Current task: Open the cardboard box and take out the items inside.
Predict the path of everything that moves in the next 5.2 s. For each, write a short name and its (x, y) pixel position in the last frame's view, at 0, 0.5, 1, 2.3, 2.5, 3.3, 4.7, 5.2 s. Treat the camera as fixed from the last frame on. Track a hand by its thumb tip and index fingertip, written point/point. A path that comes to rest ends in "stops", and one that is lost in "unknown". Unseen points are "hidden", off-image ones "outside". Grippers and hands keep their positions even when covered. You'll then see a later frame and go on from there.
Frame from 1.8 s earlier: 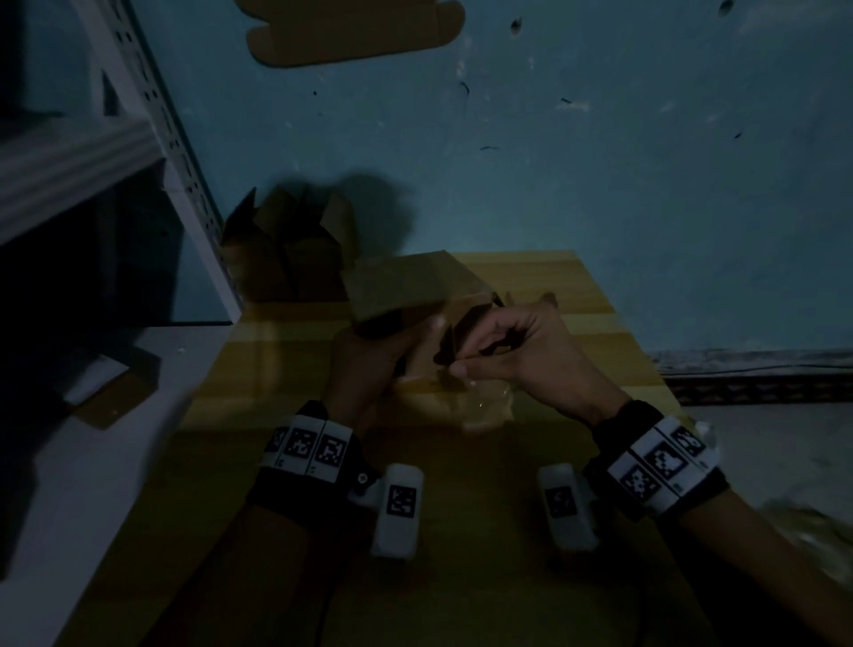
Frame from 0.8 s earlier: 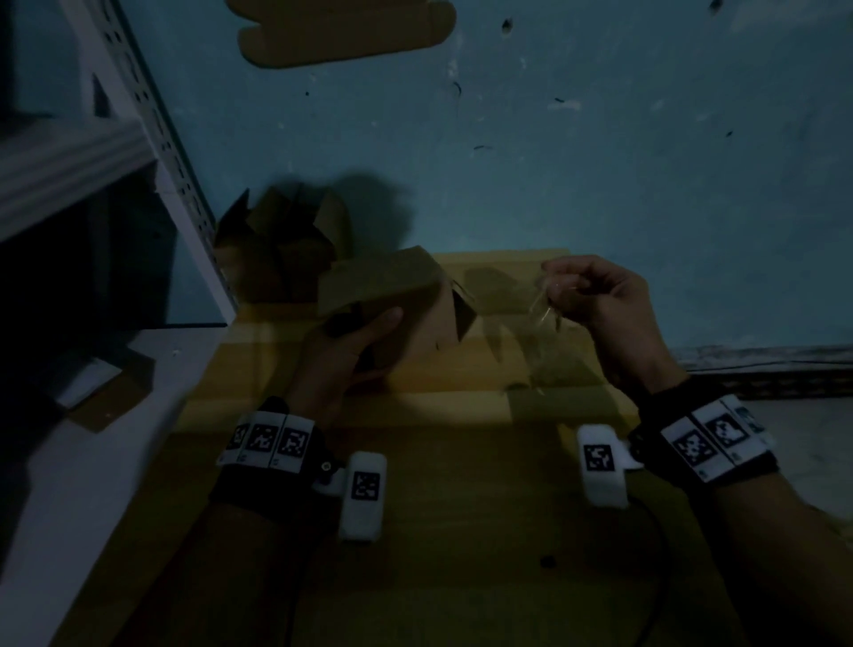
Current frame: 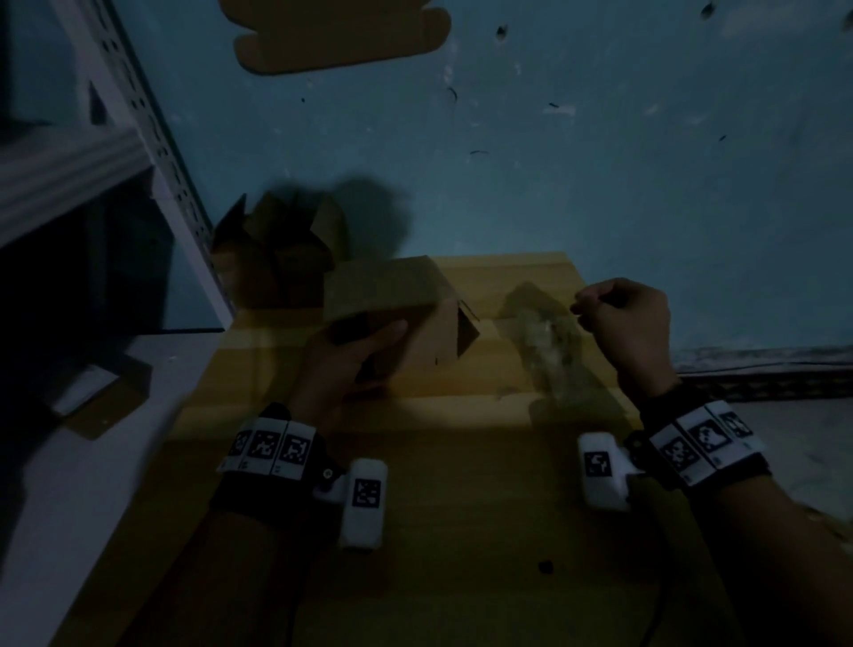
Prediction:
small brown cardboard box: (397, 313) (440, 302) (452, 304) (433, 318) (431, 320) (434, 307) (440, 310) (411, 299)
left hand: (404, 325)/(382, 311) (406, 346)/(407, 332) (419, 365)/(399, 308) (373, 286)/(383, 307) (366, 288)/(372, 307) (370, 284)/(357, 257) (387, 342)/(388, 277) (376, 289)/(395, 296)
right hand: (584, 300)/(576, 305) (523, 276)/(507, 289) (514, 290)/(536, 287) (482, 319)/(481, 284) (463, 333)/(470, 283) (510, 307)/(507, 318) (500, 314)/(499, 265) (490, 327)/(479, 269)

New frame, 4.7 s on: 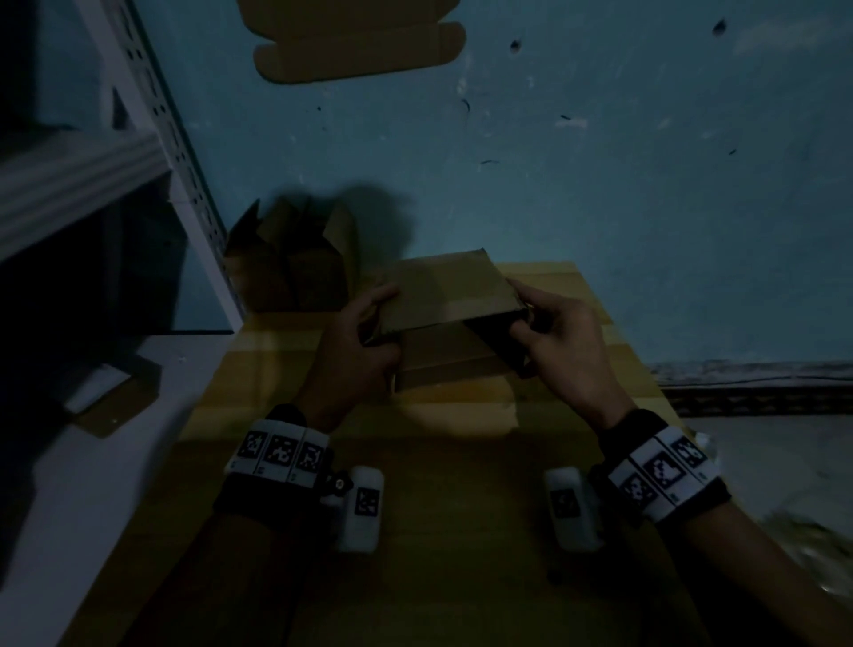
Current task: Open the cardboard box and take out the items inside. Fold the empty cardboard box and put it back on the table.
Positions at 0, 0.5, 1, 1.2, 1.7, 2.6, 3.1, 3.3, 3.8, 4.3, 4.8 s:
small brown cardboard box: (450, 317) (421, 307) (421, 301) (432, 313) (460, 334) (446, 302) (378, 292) (396, 288) (433, 323) (424, 331) (400, 289)
left hand: (398, 348)/(400, 283) (389, 296)/(406, 303) (414, 361)/(365, 266) (419, 356)/(393, 264) (433, 357)/(424, 287) (407, 341)/(379, 256) (354, 294)/(346, 277) (369, 305)/(366, 284) (378, 333)/(367, 325) (417, 345)/(388, 328) (310, 307)/(297, 299)
right hand: (511, 323)/(510, 274) (500, 335)/(491, 278) (511, 301)/(496, 287) (501, 299)/(498, 287) (486, 340)/(521, 296) (521, 290)/(511, 280) (500, 310)/(507, 290) (487, 319)/(478, 328) (497, 339)/(512, 308) (469, 402)/(453, 366) (448, 372)/(457, 355)

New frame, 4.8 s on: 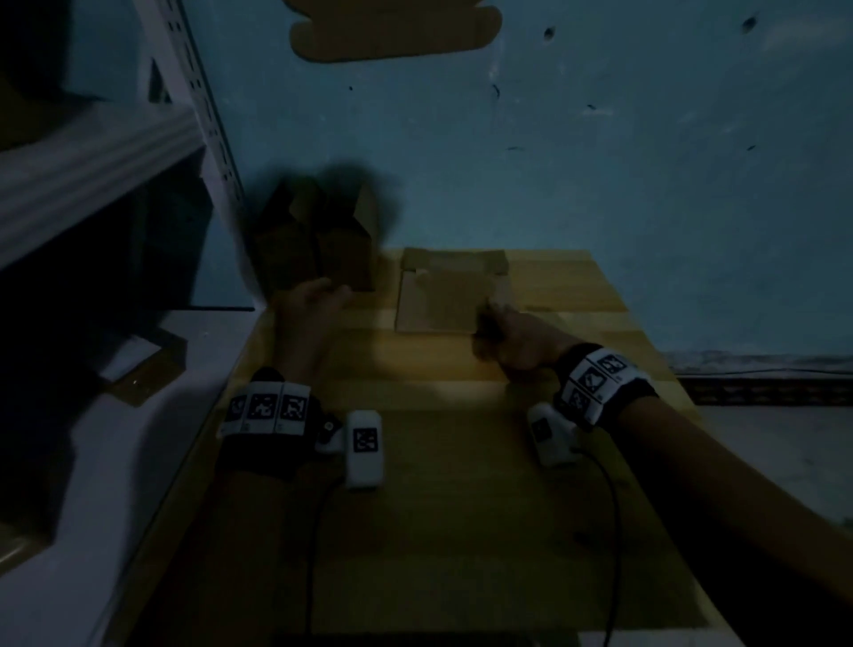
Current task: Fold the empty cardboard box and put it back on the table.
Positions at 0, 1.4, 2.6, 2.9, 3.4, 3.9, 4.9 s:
small brown cardboard box: (346, 243) (363, 239) (496, 327) (516, 320) (499, 330) (494, 332) (495, 313)
left hand: (350, 285)/(334, 277) (252, 287)/(266, 284) (407, 294)/(430, 296) (434, 314)/(440, 294) (457, 336)/(442, 303) (441, 334)/(430, 309) (431, 305)/(422, 311)
right hand: (473, 351)/(481, 336) (362, 252)/(378, 260) (558, 312)/(531, 316) (574, 310)/(544, 309) (541, 327)/(530, 309) (533, 327)/(523, 308) (521, 323)/(530, 298)

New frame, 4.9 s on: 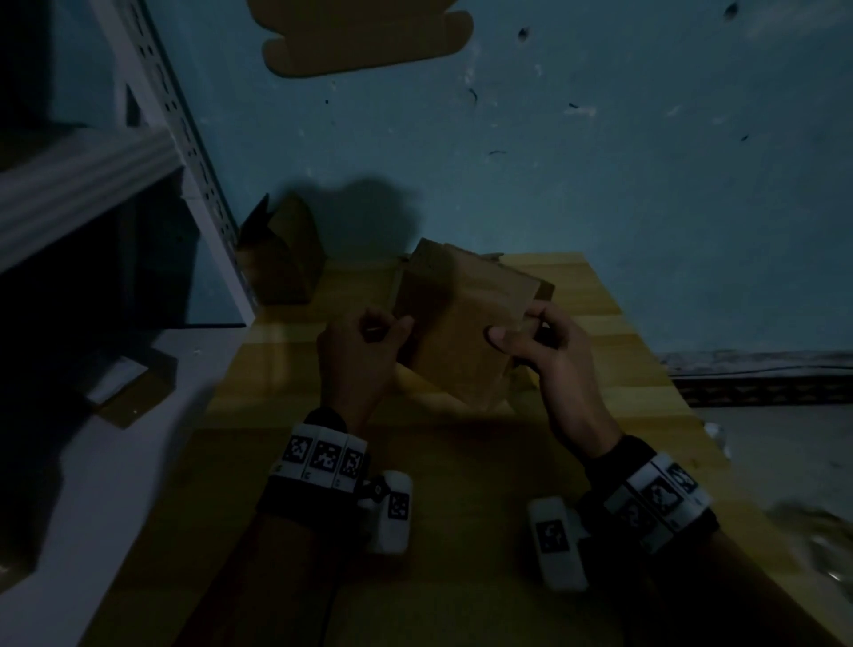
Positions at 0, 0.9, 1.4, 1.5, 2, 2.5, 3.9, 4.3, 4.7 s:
small brown cardboard box: (469, 323) (490, 301) (489, 311) (478, 314) (471, 330) (493, 308) (486, 311) (486, 318) (479, 317)
left hand: (406, 316)/(396, 323) (394, 314)/(396, 315) (407, 313)/(401, 314) (403, 311)/(397, 309) (420, 336)/(411, 331) (410, 322)/(406, 316) (443, 328)/(433, 277) (448, 326)/(428, 291) (446, 332)/(424, 300)
right hand: (496, 332)/(506, 306) (531, 315)/(527, 295) (521, 320)/(558, 305) (521, 330)/(564, 298) (523, 301)/(485, 321) (517, 309)/(501, 295) (497, 324)/(499, 291) (493, 333)/(494, 296) (489, 341)/(490, 303)

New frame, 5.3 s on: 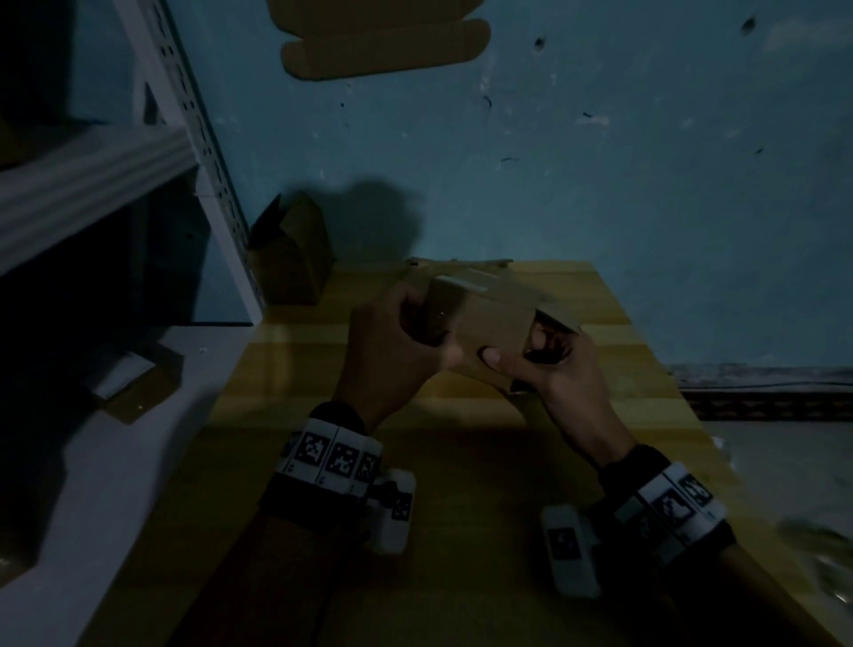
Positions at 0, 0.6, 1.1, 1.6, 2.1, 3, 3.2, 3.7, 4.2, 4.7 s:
small brown cardboard box: (493, 327) (493, 332) (495, 320) (493, 325) (490, 331) (492, 333) (503, 328) (515, 334) (518, 324) (499, 342)
left hand: (456, 347)/(442, 315) (447, 320)/(441, 298) (465, 324)/(433, 291) (448, 327)/(439, 314) (433, 325)/(431, 325) (440, 305)/(427, 318) (439, 298)/(429, 312) (431, 311)/(426, 315) (424, 301)/(426, 293) (481, 355)/(460, 311)
right hand: (496, 354)/(501, 310) (497, 349)/(498, 314) (501, 336)/(506, 300) (493, 340)/(499, 310) (496, 343)/(499, 316) (502, 343)/(504, 307) (518, 342)/(513, 303) (538, 345)/(520, 310) (541, 335)/(525, 306) (512, 348)/(506, 319)

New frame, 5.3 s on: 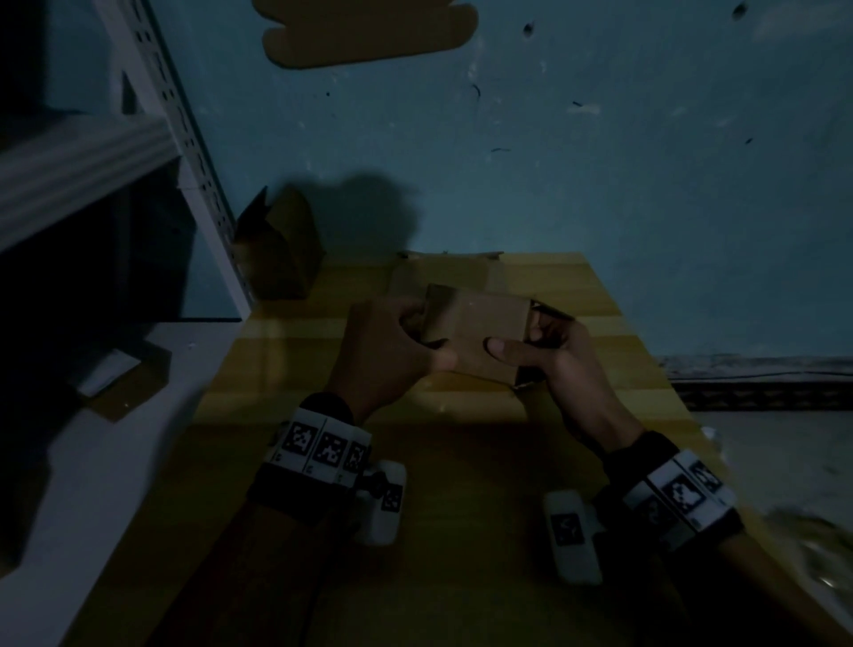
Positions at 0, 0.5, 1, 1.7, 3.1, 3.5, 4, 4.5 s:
small brown cardboard box: (482, 335) (497, 316) (494, 316) (496, 322) (501, 318) (501, 314) (506, 311) (482, 331)
left hand: (455, 356)/(447, 331) (440, 308)/(415, 287) (478, 355)/(468, 317) (454, 333)/(444, 329) (415, 306)/(420, 305) (412, 295)/(418, 301) (399, 291)/(412, 299) (435, 285)/(416, 249)
right hand: (493, 345)/(490, 312) (507, 326)/(506, 291) (502, 327)/(501, 297) (499, 331)/(501, 302) (526, 333)/(510, 294) (521, 337)/(510, 296) (529, 327)/(511, 298) (494, 343)/(494, 301)

